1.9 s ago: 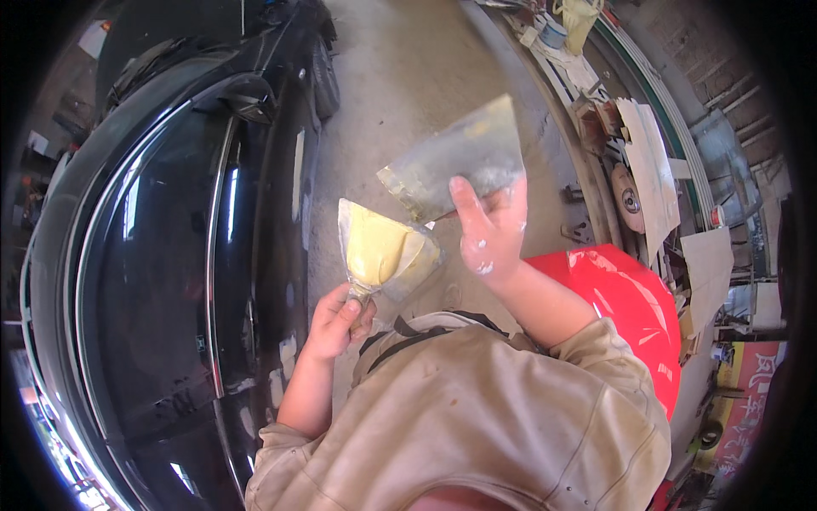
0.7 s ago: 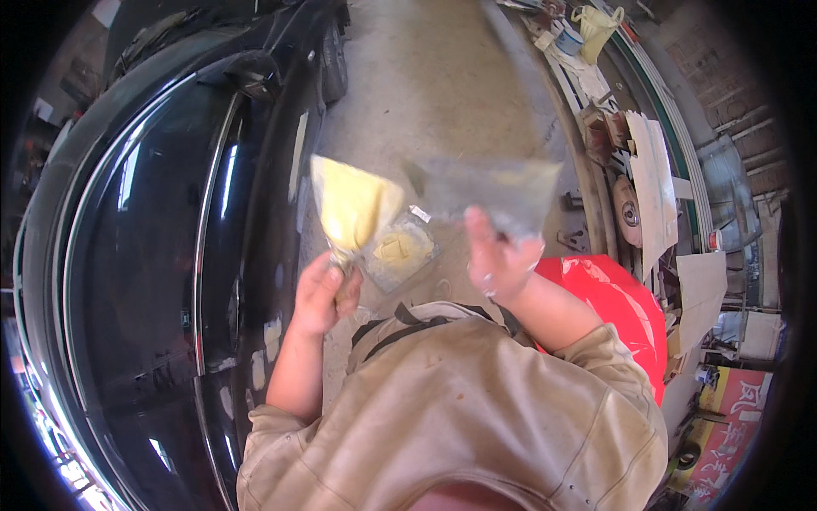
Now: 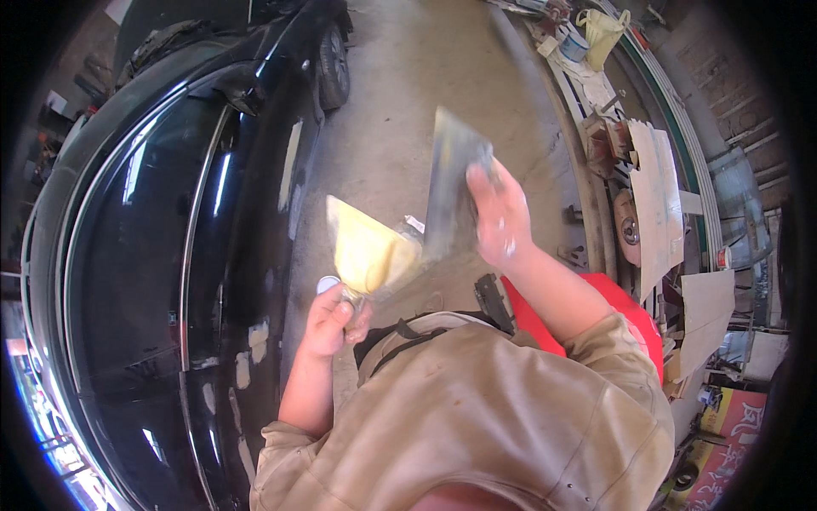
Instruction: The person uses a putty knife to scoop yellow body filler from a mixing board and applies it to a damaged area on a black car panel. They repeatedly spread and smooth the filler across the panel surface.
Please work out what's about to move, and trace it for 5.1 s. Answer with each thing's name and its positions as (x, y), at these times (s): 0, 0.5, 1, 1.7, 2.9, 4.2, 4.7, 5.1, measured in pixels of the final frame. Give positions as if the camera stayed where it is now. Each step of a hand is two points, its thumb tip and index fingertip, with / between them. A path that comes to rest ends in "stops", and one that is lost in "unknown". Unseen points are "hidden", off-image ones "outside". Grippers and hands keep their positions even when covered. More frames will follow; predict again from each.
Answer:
putty knife with handle: (364, 253) (415, 245) (406, 225) (347, 276) (290, 269) (309, 249) (286, 229) (277, 207)
wide flat metal spreader: (453, 179) (465, 168) (452, 253) (431, 264) (304, 276) (311, 210) (340, 224) (285, 233)
left hand: (342, 306)/(370, 287) (394, 297)/(415, 280) (413, 272)/(402, 241) (387, 291)/(368, 275) (293, 276)/(309, 266) (281, 290)/(305, 287) (279, 278)/(300, 267) (292, 263)/(297, 255)
right hand: (460, 173)/(448, 179) (480, 171)/(469, 171) (463, 228)/(445, 226) (446, 242)/(428, 237) (310, 255)/(303, 254) (326, 227)/(308, 207) (370, 236)/(360, 219) (314, 258)/(284, 234)

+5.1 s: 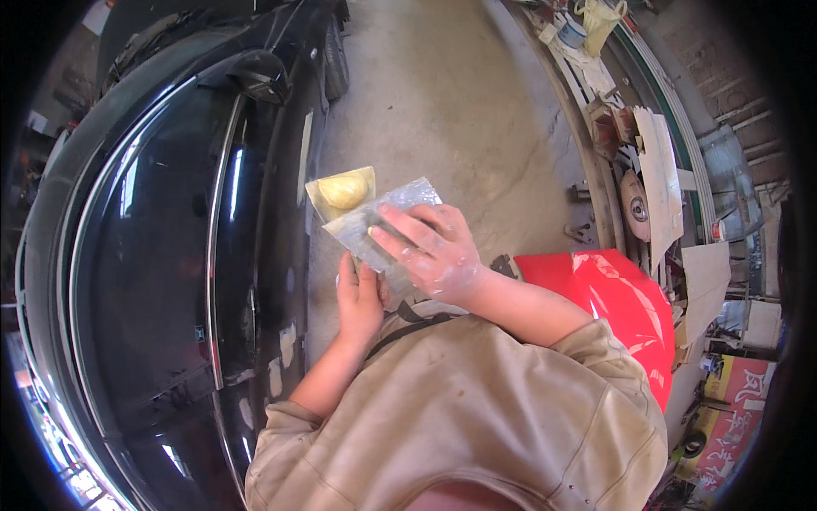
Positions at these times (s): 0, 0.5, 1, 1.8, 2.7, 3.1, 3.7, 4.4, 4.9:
putty knife with handle: (343, 199) (328, 223) (267, 248) (270, 221) (260, 146) (263, 124) (278, 110) (267, 131) (268, 130)
wide flat metal spreader: (380, 227) (354, 272) (382, 221) (400, 155) (318, 115) (314, 112) (306, 122) (303, 147) (300, 176)
left hand: (368, 260)/(369, 251) (345, 273)/(349, 266) (279, 286)/(287, 278) (275, 243)/(273, 240) (281, 161)/(270, 159) (282, 143)/(271, 151) (282, 131)/(282, 136) (274, 125)/(265, 140) (274, 123)/(268, 138)
right hand: (411, 252)/(386, 228) (396, 273)/(369, 260) (401, 212)/(385, 200) (404, 159)/(399, 149) (321, 119)/(318, 116) (319, 117)/(314, 111) (312, 131)/(308, 121) (308, 158)/(305, 145) (306, 187)/(302, 173)

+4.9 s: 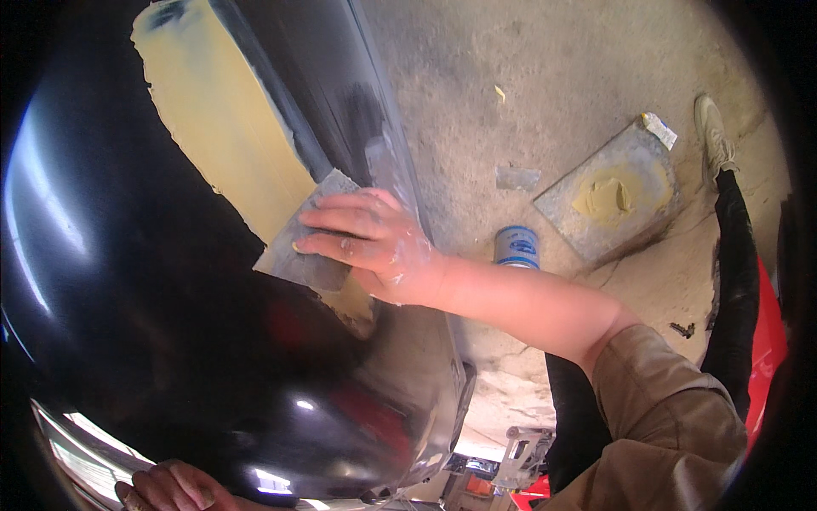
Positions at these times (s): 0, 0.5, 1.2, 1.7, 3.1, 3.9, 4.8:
putty knife with handle: (134, 502) (140, 508) outside (247, 447) (163, 415) (124, 456) (113, 505)
wide flat metal spreader: (310, 239) (351, 290) (393, 323) (489, 203) outside outside (247, 85)
left hand: outside outside outside/(162, 509) outside/(288, 465) outside/(263, 458) outside/(214, 485) outside
right hand: (353, 256)/(308, 244) (384, 304)/(349, 298) (418, 338)/(390, 334) (515, 280)/(482, 251) outside outside (303, 97)/(249, 72)

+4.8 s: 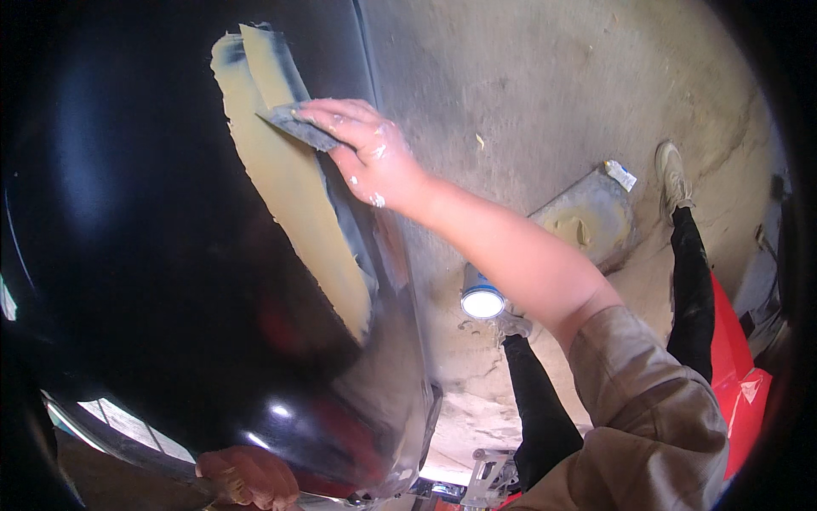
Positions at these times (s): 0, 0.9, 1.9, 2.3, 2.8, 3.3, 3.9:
putty knife with handle: (147, 483) (203, 488) (186, 497) (181, 448) (324, 406) (244, 423) (141, 476)
wide flat metal spreader: (297, 128) (358, 259) (380, 322) (431, 252) outside (420, 346) (249, 26)
left hand: outside/(241, 490) outside/(231, 499) outside/(205, 487) (207, 462)/(266, 439) (303, 480)/(337, 433) (245, 485)/(291, 431) (192, 495)/(229, 473)
right hand: (339, 145)/(302, 118) (387, 282)/(354, 262) (401, 339)/(379, 325) (444, 281)/(433, 250) outside (480, 349)/(397, 343) (285, 40)/(247, 16)

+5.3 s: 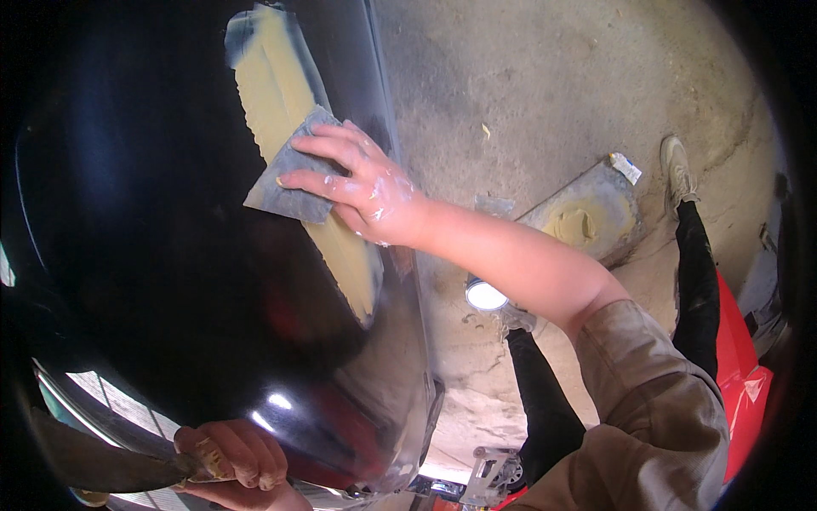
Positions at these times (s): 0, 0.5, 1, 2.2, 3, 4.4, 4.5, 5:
putty knife with handle: (115, 462) (117, 466) (129, 488) (117, 398) (680, 359) (515, 510) (544, 502) outside
wide flat metal spreader: (296, 172) (323, 224) (351, 266) (386, 295) hidden outside outside hidden
left hand: (164, 472)/(217, 465) (166, 475)/(210, 463) (172, 491)/(223, 484) (150, 407)/(192, 408) outside/(619, 416) (506, 504)/outside (527, 495)/(525, 510) outside
right hand: (332, 190)/(289, 184) (359, 243)/(317, 239) (381, 281)/(345, 284) (410, 313)/(379, 307) unknown

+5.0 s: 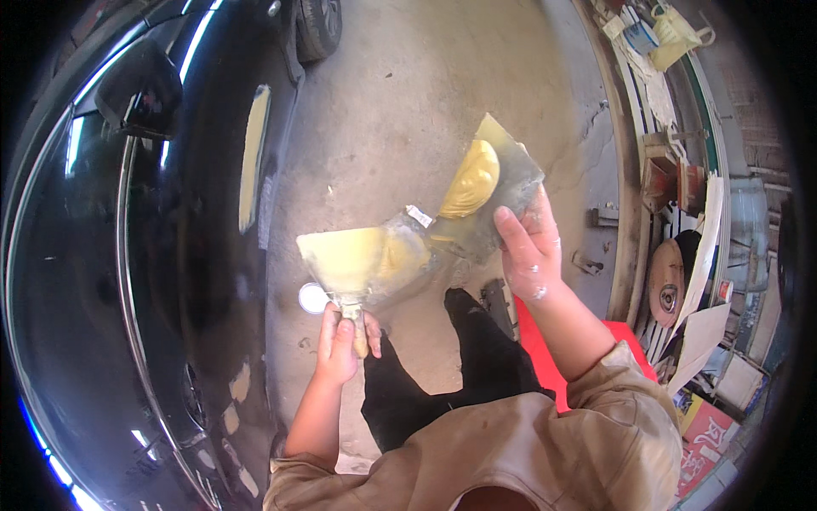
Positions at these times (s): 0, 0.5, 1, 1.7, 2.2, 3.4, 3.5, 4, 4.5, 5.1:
putty knife with handle: (345, 266) (391, 293) (364, 310) (346, 319) (326, 299) (321, 256) (322, 256) (325, 252) (304, 251) (294, 243)
wide flat metal spreader: (489, 189) (438, 269) (415, 293) (417, 280) (405, 254) (409, 239) (411, 236) (404, 241) (395, 226) (310, 258)
left hand: (342, 323)/(358, 304) (363, 339)/(384, 324) (336, 355)/(361, 337) (329, 356)/(352, 345) (328, 323)/(333, 311) (337, 278)/(339, 273) (339, 277)/(340, 272) (345, 277)/(345, 272) (326, 275)/(326, 270) (329, 268)/(319, 257)
right hand: (500, 209)/(505, 159) (441, 276)/(413, 261) (443, 299)/(401, 282) (440, 292)/(420, 267) (413, 260)/(412, 250) (421, 239)/(413, 223) (422, 238)/(416, 223) (412, 245)/(409, 229) (400, 233)/(398, 218) (326, 266)/(311, 262)

